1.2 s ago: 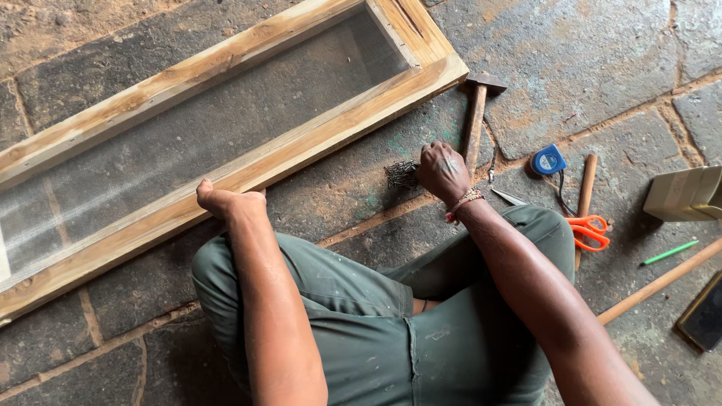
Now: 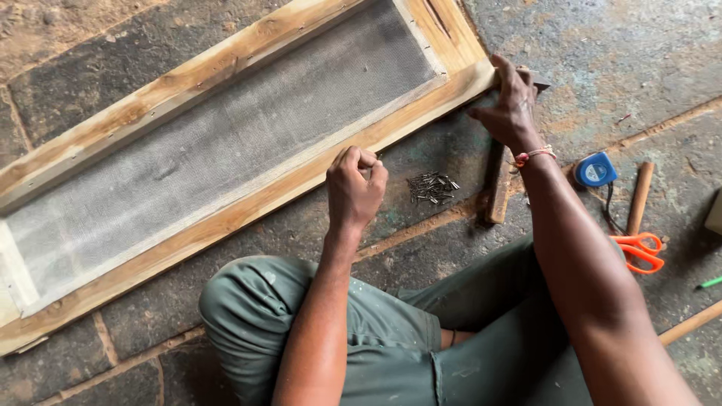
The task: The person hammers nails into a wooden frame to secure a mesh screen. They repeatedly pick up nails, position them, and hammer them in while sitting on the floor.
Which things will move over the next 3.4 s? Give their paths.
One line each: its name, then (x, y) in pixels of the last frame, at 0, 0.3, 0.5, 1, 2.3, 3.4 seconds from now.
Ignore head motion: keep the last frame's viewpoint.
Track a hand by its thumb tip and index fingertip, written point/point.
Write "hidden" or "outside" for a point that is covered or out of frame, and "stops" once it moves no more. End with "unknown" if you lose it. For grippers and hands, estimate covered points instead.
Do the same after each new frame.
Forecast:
wooden frame with mesh screen: (223, 160) (215, 162) (206, 172) (218, 172) stops
hammer with wooden handle: (502, 158) (502, 158) (502, 158) (502, 158) (463, 56) (442, 79)
left hand: (375, 162)/(372, 167) (368, 158)/(364, 163) (362, 153)/(364, 140) (384, 117)/(383, 120) (386, 122)/(386, 127) (364, 121)/(359, 112)
right hand: (468, 112)/(499, 55) (469, 127)/(485, 82) (458, 140)/(469, 100) (484, 105)/(487, 90) (453, 96)/(453, 69) (437, 109)/(430, 90)

